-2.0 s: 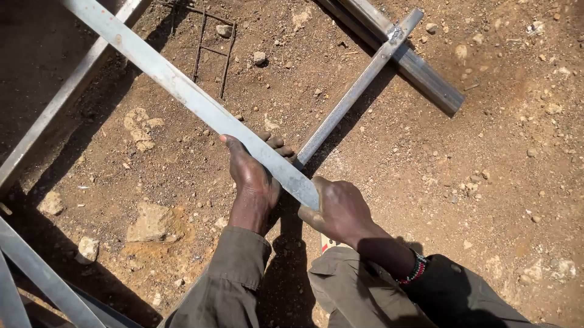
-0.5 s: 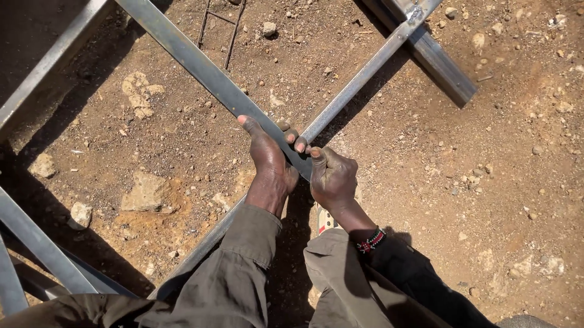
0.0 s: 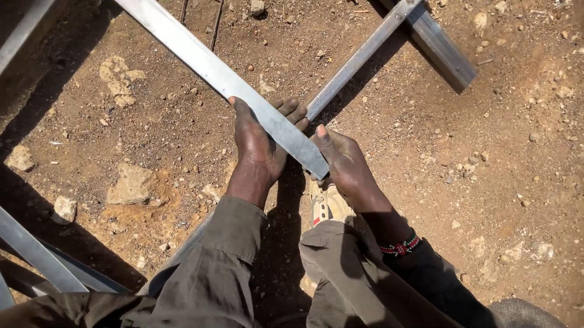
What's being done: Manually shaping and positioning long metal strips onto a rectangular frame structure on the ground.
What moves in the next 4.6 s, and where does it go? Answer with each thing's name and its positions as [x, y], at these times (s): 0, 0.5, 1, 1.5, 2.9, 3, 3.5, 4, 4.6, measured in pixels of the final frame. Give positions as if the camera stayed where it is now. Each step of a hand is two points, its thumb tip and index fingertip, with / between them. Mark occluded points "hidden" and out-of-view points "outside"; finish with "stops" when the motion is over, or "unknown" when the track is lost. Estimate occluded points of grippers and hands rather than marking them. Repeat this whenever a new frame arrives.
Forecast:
long flat steel strip: [219, 77] [206, 73] [211, 76] [167, 42] [172, 61] [177, 60] [142, 14] outside outside
left hand: [233, 103]/[281, 100] [203, 85]/[240, 75] [197, 81]/[213, 85] [199, 86]/[217, 70] [109, 24]/[158, 26] [109, 27]/[168, 27] [150, 45]/[201, 48] [187, 39]/[197, 49] [209, 54]/[221, 56]
right hand: [318, 120]/[305, 150] [305, 163]/[302, 164] [310, 174]/[316, 156] [265, 179]/[291, 160] [347, 200]/[362, 176] [357, 210]/[357, 199] [329, 149]/[336, 166] [299, 136]/[324, 118] [301, 137]/[321, 113]

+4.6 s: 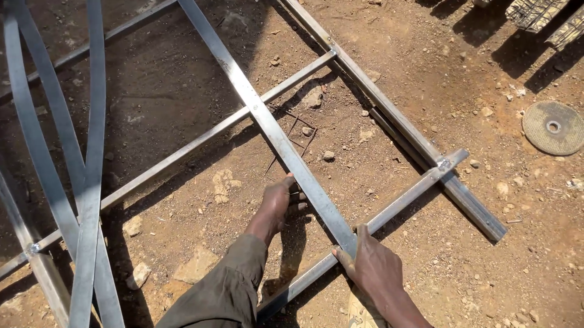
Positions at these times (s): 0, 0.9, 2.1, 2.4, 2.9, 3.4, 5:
long flat steel strip: [263, 117] [269, 155] [310, 207] [295, 205] [290, 204] [297, 181] [254, 123]
left hand: [290, 178]/[294, 178] [235, 122]/[263, 128] [249, 153]/[279, 161] [224, 128]/[250, 134] [178, 121]/[207, 124] [248, 141]/[285, 147] [263, 142]/[267, 154]
right hand: [342, 250]/[361, 233] outside/[417, 303] [400, 303]/[409, 283] [417, 327]/[429, 307] [447, 326]/[450, 316] [386, 292]/[389, 294] [338, 268]/[355, 263]

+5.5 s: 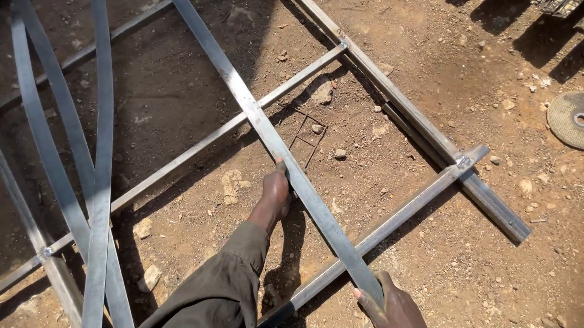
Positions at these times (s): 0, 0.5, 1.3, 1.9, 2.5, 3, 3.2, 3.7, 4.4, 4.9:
long flat steel strip: [266, 130] [274, 145] [282, 164] [279, 169] [290, 178] [289, 182] [289, 175] [277, 155] [281, 163] [281, 163]
left hand: [282, 164]/[292, 177] [287, 166]/[300, 166] [274, 166]/[304, 167] [279, 185]/[310, 193] [286, 184]/[302, 193] [302, 181]/[300, 194] [304, 180]/[300, 196] [254, 145]/[282, 147] [260, 144]/[289, 151] [248, 150]/[271, 156]
right hand: [357, 290]/[371, 284] [355, 298]/[372, 279] [345, 284]/[356, 272] [349, 277]/[362, 278] [348, 285]/[364, 267] [355, 276]/[362, 291] [353, 277]/[361, 294] [334, 277]/[352, 275] [343, 285]/[356, 283] [346, 284]/[365, 264]

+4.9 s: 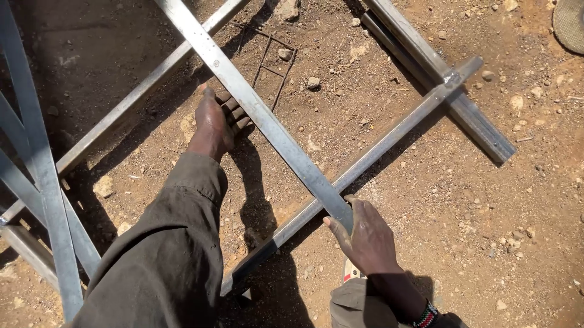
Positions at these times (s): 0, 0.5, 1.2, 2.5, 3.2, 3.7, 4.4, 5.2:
long flat steel strip: [248, 100] [242, 99] [213, 46] [281, 127] [282, 114] [281, 103] [267, 7] outside
long flat steel strip: [44, 164] [44, 164] [44, 164] [44, 164] [44, 164] [44, 164] outside outside
left hand: [205, 87]/[235, 93] [198, 46]/[231, 57] [245, 94]/[246, 107] [233, 138]/[236, 148] [226, 127]/[231, 138] [78, 110]/[90, 128] [87, 203]/[73, 212] [28, 124]/[45, 139]
right hand: [328, 221]/[347, 200] [337, 239]/[353, 223] [335, 211]/[349, 182] [361, 228]/[376, 208] [341, 207]/[370, 186] [353, 201]/[377, 181] unknown

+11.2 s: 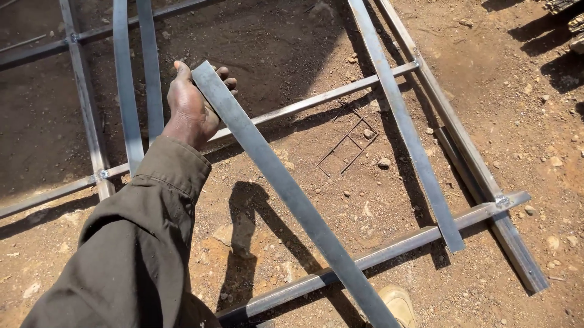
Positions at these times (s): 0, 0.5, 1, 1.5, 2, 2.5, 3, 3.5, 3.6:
long flat steel strip: [297, 200] [308, 192] [325, 232] [315, 207] [317, 183] [325, 175] [319, 181] [349, 253] [365, 255]
left hand: [174, 62]/[219, 67] [214, 81]/[250, 89] [245, 117]/[265, 136] [254, 105]/[280, 126] [273, 115]/[309, 133] [280, 111]/[317, 126] [257, 88]/[297, 103] [265, 141]/[287, 164] [255, 155]/[286, 171]

